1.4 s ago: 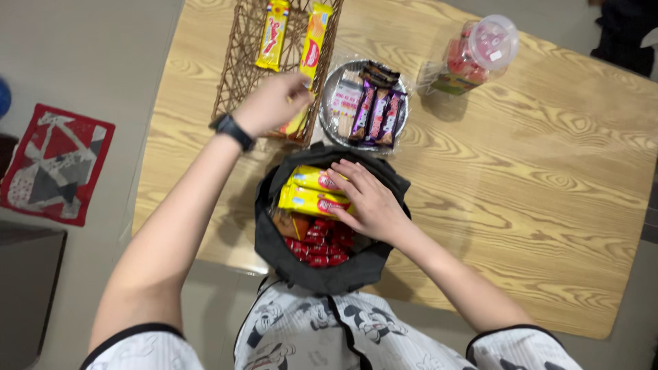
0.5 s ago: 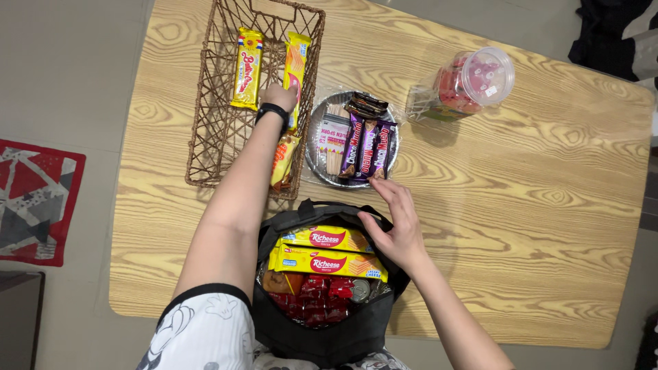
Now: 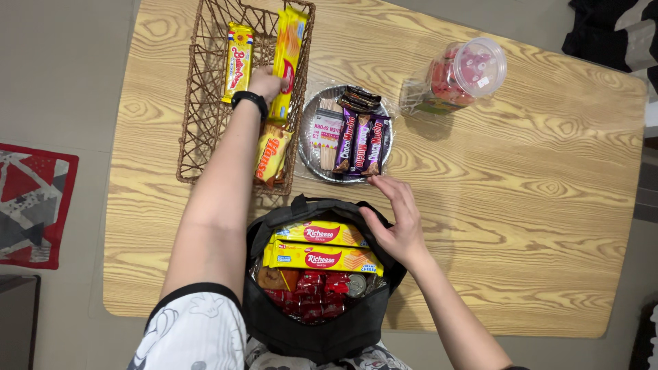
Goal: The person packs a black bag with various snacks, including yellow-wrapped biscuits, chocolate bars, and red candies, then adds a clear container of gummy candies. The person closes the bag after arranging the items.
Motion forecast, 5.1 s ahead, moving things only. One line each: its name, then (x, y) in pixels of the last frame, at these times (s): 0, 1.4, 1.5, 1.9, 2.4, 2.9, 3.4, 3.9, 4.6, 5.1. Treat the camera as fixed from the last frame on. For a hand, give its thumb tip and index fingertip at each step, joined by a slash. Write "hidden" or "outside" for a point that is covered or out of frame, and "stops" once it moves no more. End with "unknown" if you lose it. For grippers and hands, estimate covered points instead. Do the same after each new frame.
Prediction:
yellow Richeese wafer pack: (288, 66) (285, 275) (290, 275) (300, 278) (305, 267) (311, 264) (312, 265) (315, 269) (319, 288) (319, 288)
left hand: (289, 82)/(288, 73) (274, 301)/(251, 256) (241, 294)/(205, 250) (256, 292)/(253, 267) (283, 266)/(280, 268) (290, 260)/(283, 257) (293, 264)/(287, 267) (300, 267)/(297, 271) (241, 94)/(227, 83) (241, 92)/(219, 67)
right hand: (363, 209)/(376, 178) (309, 290)/(312, 260) (316, 293)/(317, 263) (332, 274)/(328, 265) (327, 268)/(324, 261) (331, 276)/(328, 269) (331, 276)/(323, 266) (332, 278)/(325, 266) (321, 253)/(333, 250) (338, 243)/(346, 241)

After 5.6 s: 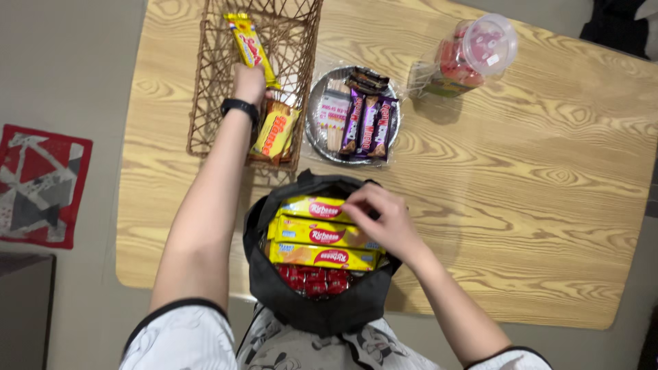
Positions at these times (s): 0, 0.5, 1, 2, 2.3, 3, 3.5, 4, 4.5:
yellow Butter Cream crackers pack: (252, 51) (279, 222) (306, 295) (303, 304) (300, 320) outside stops
yellow-orange Hansel biscuit pack: (275, 133) (275, 133) (275, 133) (275, 133) (275, 133) (276, 131) (286, 126) (291, 124) (256, 94)
left hand: (261, 65)/(262, 66) (320, 236)/(313, 217) (332, 312)/(336, 300) (300, 276)/(295, 266) (283, 179)/(268, 177) (277, 128)/(264, 127) (290, 126)/(278, 123) (302, 127)/(283, 116) (263, 83)/(240, 61)
right hand: (348, 208)/(351, 205) (316, 243)/(326, 211) (328, 298)/(326, 257) (333, 284)/(327, 268) (335, 291)/(330, 266) (348, 249)/(350, 237) (356, 240)/(358, 227) (365, 242)/(366, 229) (363, 222)/(365, 198)

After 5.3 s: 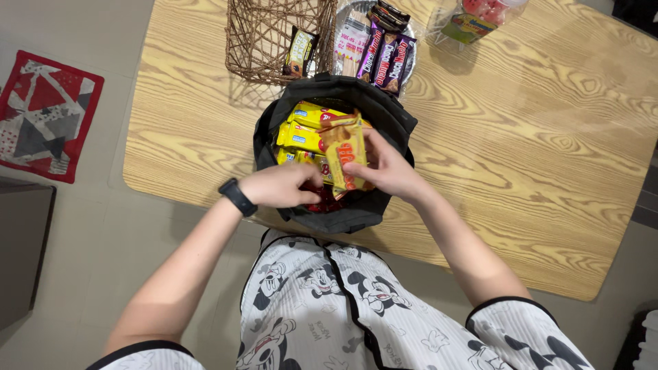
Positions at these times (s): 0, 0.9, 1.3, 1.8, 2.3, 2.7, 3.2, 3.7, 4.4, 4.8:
yellow-orange Hansel biscuit pack: (345, 156) (318, 166) (309, 191) (300, 196) (291, 188) (324, 198) (328, 202) (333, 206) (315, 204) (322, 205)
left hand: (316, 199)/(317, 183) (296, 217)/(299, 215) (287, 218)/(299, 206) (289, 220)/(300, 210) (296, 227)/(292, 223) (321, 219)/(314, 219) (340, 199)/(335, 203) (320, 202)/(320, 196) (306, 201)/(288, 197) (310, 197)/(297, 197)
right hand: (347, 169)/(348, 135) (321, 179)/(327, 141) (320, 209)/(311, 173) (310, 206)/(313, 196) (307, 200)/(300, 190) (352, 212)/(356, 205) (357, 227)/(367, 220) (341, 214)/(345, 200) (328, 208)/(333, 196) (348, 204)/(348, 202)

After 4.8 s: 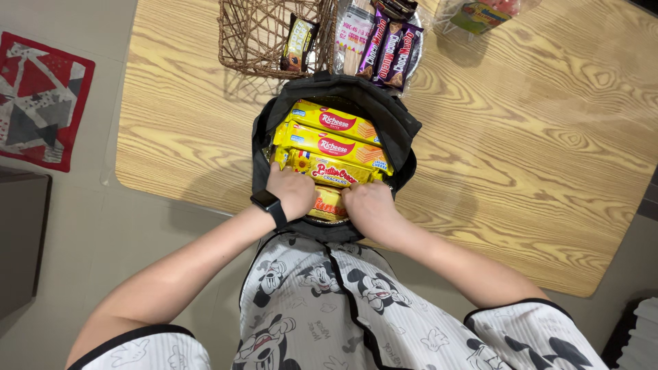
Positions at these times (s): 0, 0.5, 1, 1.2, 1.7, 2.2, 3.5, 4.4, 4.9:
dark brown and gold snack pack: (298, 44) (298, 44) (298, 44) (298, 44) (298, 44) (309, 55) (320, 101) (322, 197) (326, 197)
left hand: (315, 195)/(301, 195) (318, 198)/(301, 196) (321, 199)/(299, 197) (317, 220)/(293, 208) (322, 179)/(312, 168) (312, 56)/(292, 43) (326, 116)/(317, 97) (302, 211)/(300, 214) (310, 208)/(307, 209)
right hand: (353, 203)/(353, 201) (341, 160)/(344, 135) (326, 132)/(335, 110) (326, 134)/(334, 106) (328, 139)/(335, 102) (351, 115)/(354, 94) (346, 134)/(343, 104) (338, 204)/(326, 187) (337, 203)/(345, 189)

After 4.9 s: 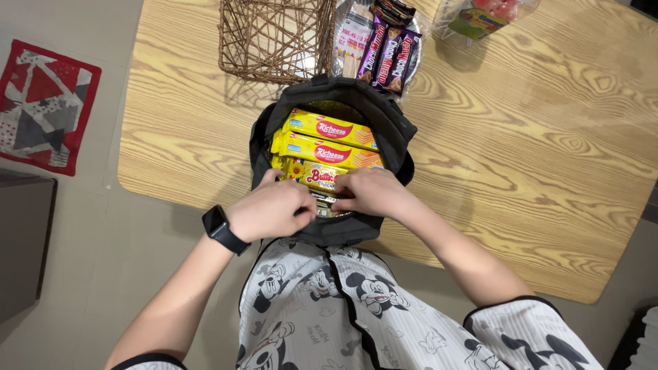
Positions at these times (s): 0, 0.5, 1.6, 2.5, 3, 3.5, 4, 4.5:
purple Choco Mucho bar: (388, 58) (388, 58) (387, 64) (440, 72) (323, 147) (294, 157) (294, 156) (302, 161)
purple Choco Mucho bar: (402, 61) (402, 61) (403, 59) (465, 73) (347, 142) (371, 145) (356, 156) (323, 160)
left hand: (308, 216)/(305, 216) (314, 207)/(307, 207) (305, 106)/(305, 102) (278, 116)/(277, 108) (313, 141)/(309, 128) (297, 141)/(284, 133) (301, 149)/(281, 143) (302, 164)/(287, 150)
right hand: (337, 210)/(345, 196) (367, 204)/(377, 204) (376, 76)/(424, 47) (442, 74)/(457, 60) (320, 149)/(331, 131) (347, 144)/(359, 131) (354, 150)/(360, 142) (322, 156)/(345, 116)

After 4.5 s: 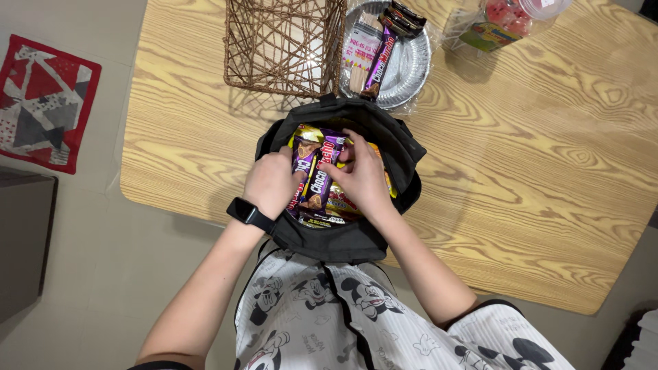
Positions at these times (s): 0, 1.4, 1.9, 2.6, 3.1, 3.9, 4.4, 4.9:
purple Choco Mucho bar: (301, 173) (294, 155) (304, 151) stops
purple Choco Mucho bar: (380, 63) (374, 64) (389, 68) (355, 161) (343, 167) (339, 178) stops
bunch of small dark chocolate bars: (403, 20) (403, 20) (403, 20) (403, 20) (403, 20) (403, 20) (390, 27) (406, 27)
left hand: (302, 174)/(286, 160) (301, 144)/(285, 131) (296, 139)/(282, 130) (328, 149)/(329, 128) (342, 153)/(354, 129) (319, 124)/(322, 100) (289, 119)/(289, 101) (296, 120)/(296, 100)
right hand: (322, 167)/(346, 127) (369, 62)/(402, 41) (382, 65)/(413, 38) (339, 170)/(371, 124) (329, 182)/(363, 135) (400, 50)/(415, 19) (388, 50)/(403, 15) (398, 46)/(415, 28)

